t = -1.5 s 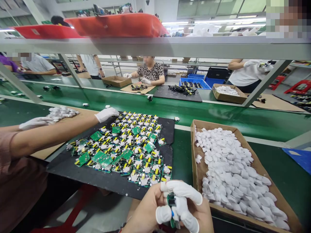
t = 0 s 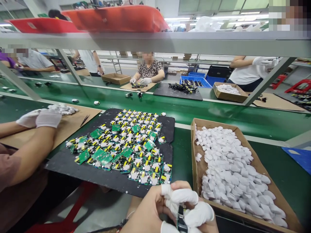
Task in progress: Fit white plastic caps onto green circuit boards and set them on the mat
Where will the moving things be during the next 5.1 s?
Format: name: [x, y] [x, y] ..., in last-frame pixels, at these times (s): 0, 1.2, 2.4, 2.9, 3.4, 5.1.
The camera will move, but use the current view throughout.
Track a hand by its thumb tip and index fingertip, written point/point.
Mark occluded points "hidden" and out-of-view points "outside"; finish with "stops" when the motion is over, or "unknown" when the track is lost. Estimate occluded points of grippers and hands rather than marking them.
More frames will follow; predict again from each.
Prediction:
green circuit board: [181, 219] [171, 212] [174, 211] [172, 208] [171, 210] [170, 215]
white plastic cap: hidden hidden [181, 214] [180, 208] [177, 210] [177, 223]
left hand: outside/[181, 196] [168, 226]/[178, 211] [175, 217]/[185, 199] [173, 208]/[181, 193] [168, 199]/[179, 205] outside/[186, 207]
right hand: outside/[186, 223] [173, 232]/[168, 202] [171, 225]/[162, 193] [172, 223]/[163, 190] outside/[167, 182] outside/[169, 194]

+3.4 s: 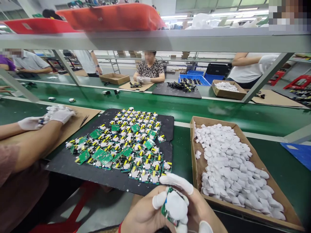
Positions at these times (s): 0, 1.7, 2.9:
green circuit board: [171, 206] [169, 210] [165, 221]
white plastic cap: [177, 206] [175, 217] [175, 222]
left hand: [168, 195]/[178, 201] outside/[185, 203] outside/[184, 209]
right hand: outside/[167, 179] outside/[168, 190] outside/[167, 204]

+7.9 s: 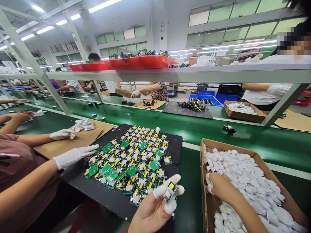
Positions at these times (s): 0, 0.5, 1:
green circuit board with yellow transformer: [171, 192] [175, 187] [176, 203]
left hand: [168, 185]/[177, 174] [171, 192]/[173, 175] [169, 210]/[174, 184]

